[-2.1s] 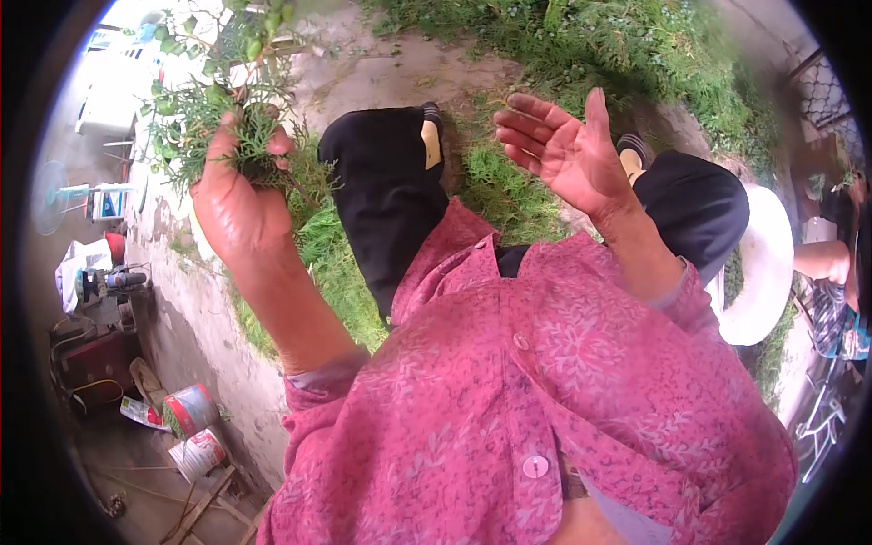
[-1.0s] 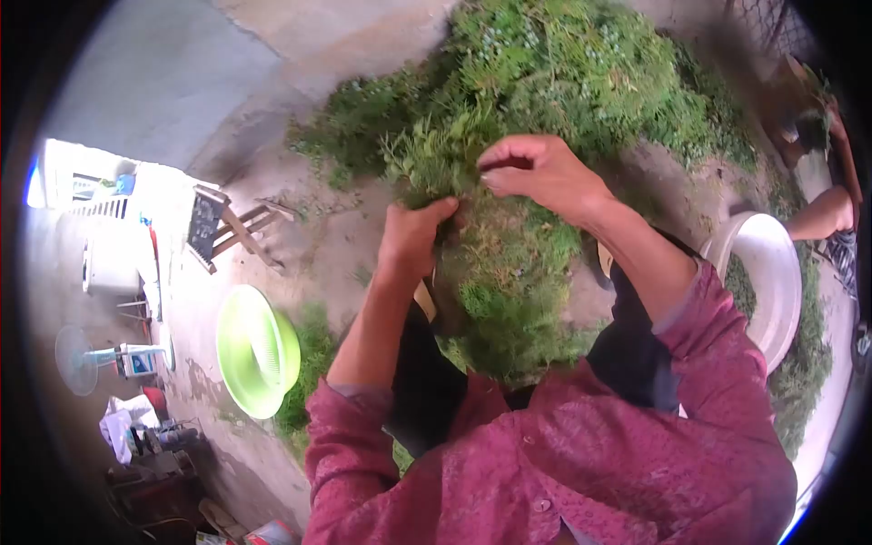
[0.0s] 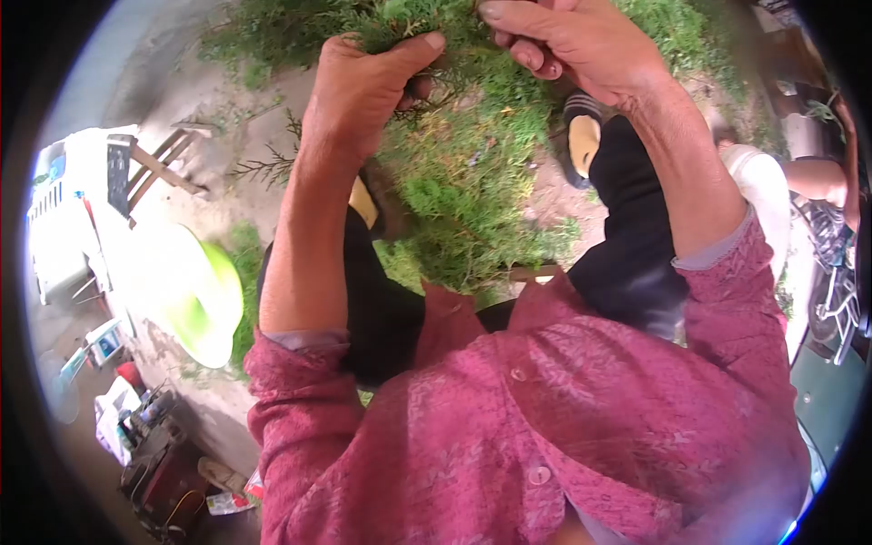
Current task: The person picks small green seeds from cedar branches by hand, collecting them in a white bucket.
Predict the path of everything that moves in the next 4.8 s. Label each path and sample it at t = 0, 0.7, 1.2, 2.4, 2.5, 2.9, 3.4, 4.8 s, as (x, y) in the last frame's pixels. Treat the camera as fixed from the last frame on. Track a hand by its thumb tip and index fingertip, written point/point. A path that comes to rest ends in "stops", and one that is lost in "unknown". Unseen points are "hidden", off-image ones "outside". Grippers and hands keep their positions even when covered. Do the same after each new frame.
green cedar branch: (402, 27) (376, 52) (367, 29) (380, 13) (374, 11) (382, 11) (354, 31) (364, 29)
left hand: (443, 43)/(434, 45) (427, 79)/(429, 68) (409, 59)/(406, 57) (424, 57)/(431, 45) (422, 42)/(429, 33) (416, 50)/(421, 41) (379, 54)/(376, 56) (368, 58)/(355, 70)
right hand: (488, 12)/(484, 22) (429, 66)/(444, 56) (429, 30)/(428, 25) (430, 20)/(457, 24) (430, 15)/(446, 33) (432, 17)/(469, 31) (450, 31)/(453, 25) outside

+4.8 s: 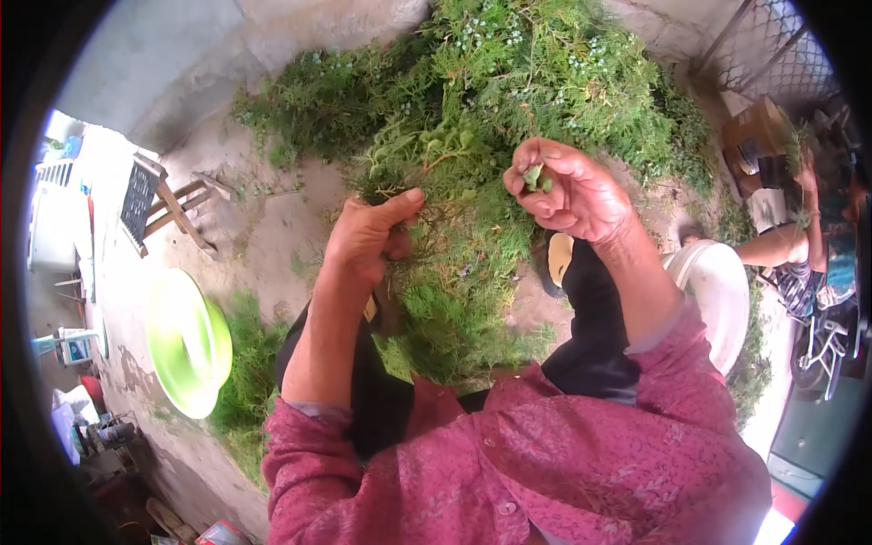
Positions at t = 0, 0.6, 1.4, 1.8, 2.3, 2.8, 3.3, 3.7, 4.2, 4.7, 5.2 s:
green cedar branch: (416, 170) (441, 162) (440, 165) (439, 163) (413, 151) (407, 155) (445, 155) (449, 159) (454, 156) (462, 172) (453, 171)
handful of small green cedar seeds: (537, 178) hidden hidden hidden (521, 175) (509, 190) (497, 209) hidden hidden hidden hidden
left hand: (417, 194)/(405, 200) (448, 190)/(435, 192) (453, 210)/(439, 197) (452, 212)/(443, 197) (431, 192)/(419, 193) (436, 182)/(428, 188) (474, 198)/(471, 186) (471, 198)/(470, 190) (472, 195)/(470, 188) (483, 214)/(481, 205) (470, 203)/(470, 206)
right hand: (546, 152)/(532, 168) (484, 201)/(493, 206) (507, 184)/(510, 194) (481, 184)/(490, 195) (545, 115)/(497, 155) (538, 126)/(482, 172) (504, 156)/(471, 189) (489, 201)/(477, 199) (482, 223)/(480, 222) (493, 233)/(490, 230) (491, 223)/(488, 216)

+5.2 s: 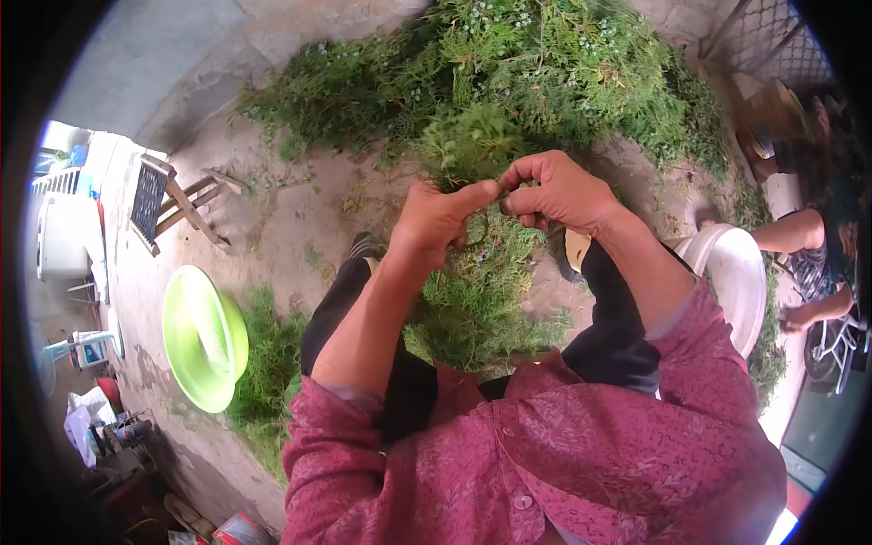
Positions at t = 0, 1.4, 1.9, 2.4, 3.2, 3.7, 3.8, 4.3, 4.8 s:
green cedar branch: (466, 153) (402, 136) (433, 135) (453, 140) (434, 137) (448, 125) (453, 122) (495, 138) (536, 155)
handful of small green cedar seeds: hidden (534, 186) (503, 175) (502, 180) (503, 195) hidden hidden hidden hidden
left hand: (485, 185)/(485, 188) (449, 164)/(445, 166) (472, 166)/(464, 161) (494, 183)/(485, 165) (461, 172)/(453, 168) (471, 171)/(469, 168) (475, 171)/(474, 167) (490, 168)/(490, 158) (504, 157)/(458, 138)
right hand: (507, 205)/(504, 199) (519, 165)/(503, 167) (501, 156)/(494, 153) (493, 158)/(474, 154) (489, 173)/(491, 168) (749, 264)/(757, 254) (745, 291)/(757, 275) (571, 141)/(559, 129) (560, 115)/(559, 113)

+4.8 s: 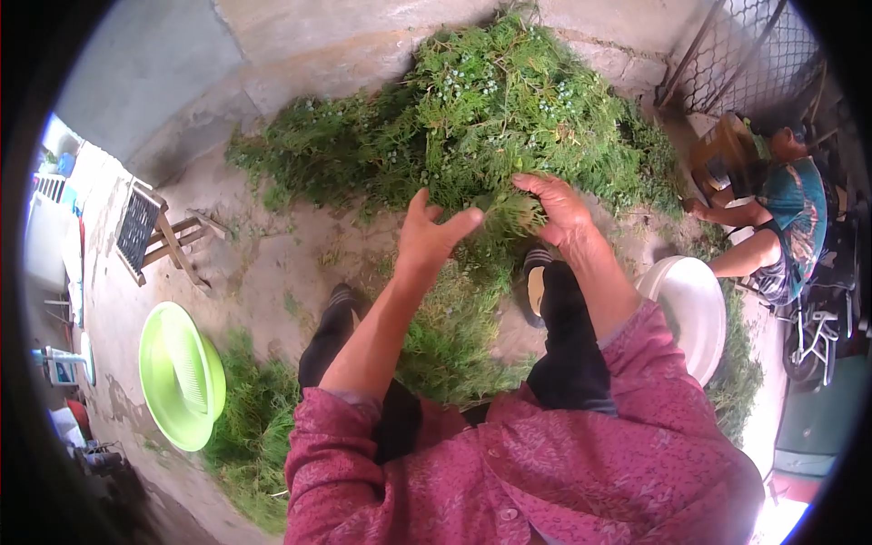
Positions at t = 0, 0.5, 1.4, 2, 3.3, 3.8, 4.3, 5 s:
green cedar branch: (497, 211) (496, 198) (476, 199) (476, 225) (478, 269) (470, 228) (473, 222) (465, 218)
left hand: (471, 214)/(433, 198) (504, 230)/(496, 206) (482, 219)/(484, 217) (468, 244)/(470, 244) (473, 279)/(469, 288) (462, 243)/(465, 249) stops
right hand: (516, 177)/(516, 176) (513, 182)/(512, 187) (521, 167)/(521, 183) (595, 140)/(592, 148) (477, 258)/(472, 254) (528, 188)/(520, 186) (501, 211)/(492, 212) (520, 182)/(518, 182)

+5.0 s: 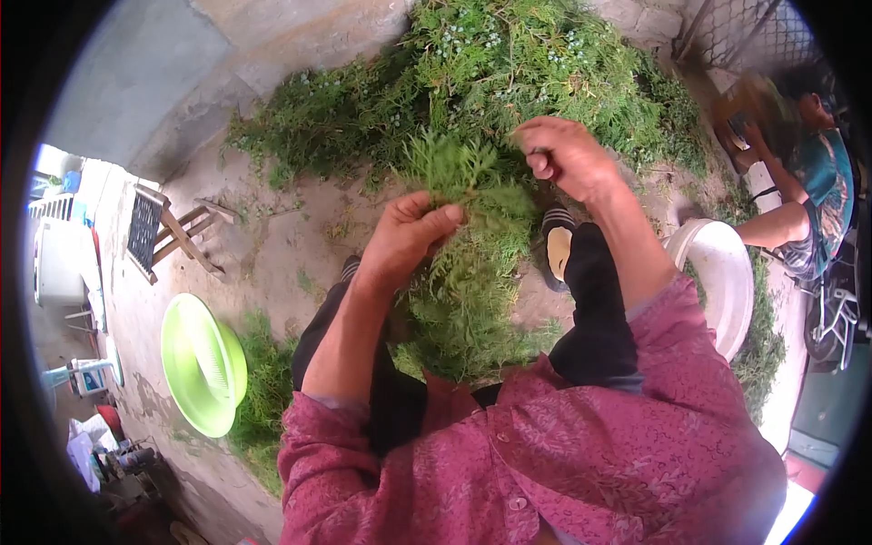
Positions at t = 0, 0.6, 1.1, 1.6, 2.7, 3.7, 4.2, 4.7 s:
green cedar branch: (461, 184) (434, 165) (436, 165) (449, 171) (433, 170) (441, 178) (434, 176) (444, 178)
left hand: (459, 208)/(461, 216) (430, 180)/(443, 187) (441, 188)/(448, 197) (450, 196)/(456, 205) (435, 192)/(441, 201) (448, 207)/(453, 216) (440, 200)/(446, 208) (450, 207)/(454, 215)
right hand: (525, 139)/(523, 138) (513, 148)/(509, 160) (475, 185)/(463, 167) (476, 197)/(462, 178) (499, 183)/(488, 173) (499, 184)/(502, 176) (471, 198)/(458, 191) (477, 199)/(476, 193)

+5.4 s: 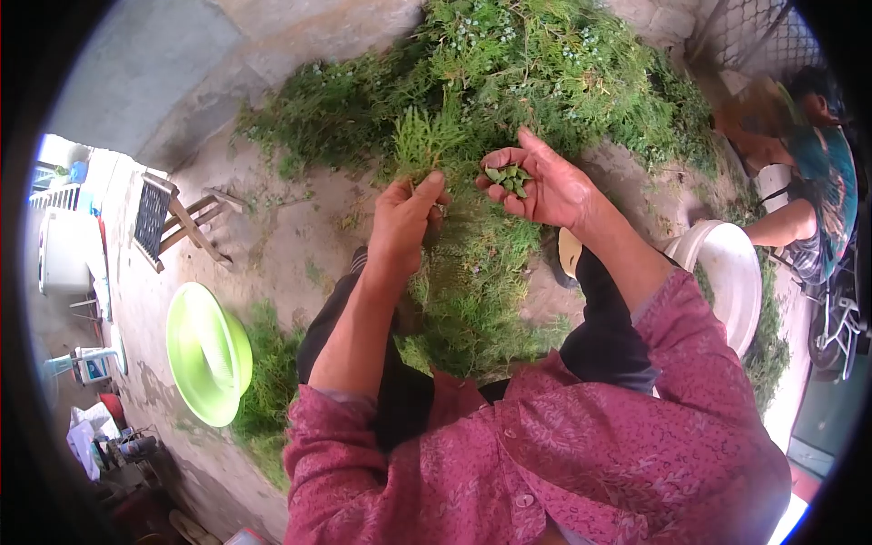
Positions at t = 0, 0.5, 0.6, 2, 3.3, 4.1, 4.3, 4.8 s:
green cedar branch: (426, 150) (428, 162) (427, 162) (408, 157) (470, 192) (457, 178) (456, 185) (379, 227)
handful of small green cedar seeds: (508, 178) (491, 199) (497, 208) hidden (490, 235) (503, 230) (507, 236) hidden
left hand: (434, 176)/(437, 176) (463, 192)/(460, 191) (464, 192)/(459, 191) (441, 183)/(435, 187) (484, 224)/(484, 216) (468, 210)/(466, 212) (464, 220)/(464, 226) (406, 253)/(414, 255)
right hand: (523, 127)/(490, 162) (491, 157)/(472, 187) (480, 179)/(472, 188) (466, 202)/(467, 195) (491, 169)/(453, 215) (476, 215)/(474, 221) (479, 227)/(481, 235) (710, 239)/(696, 232)

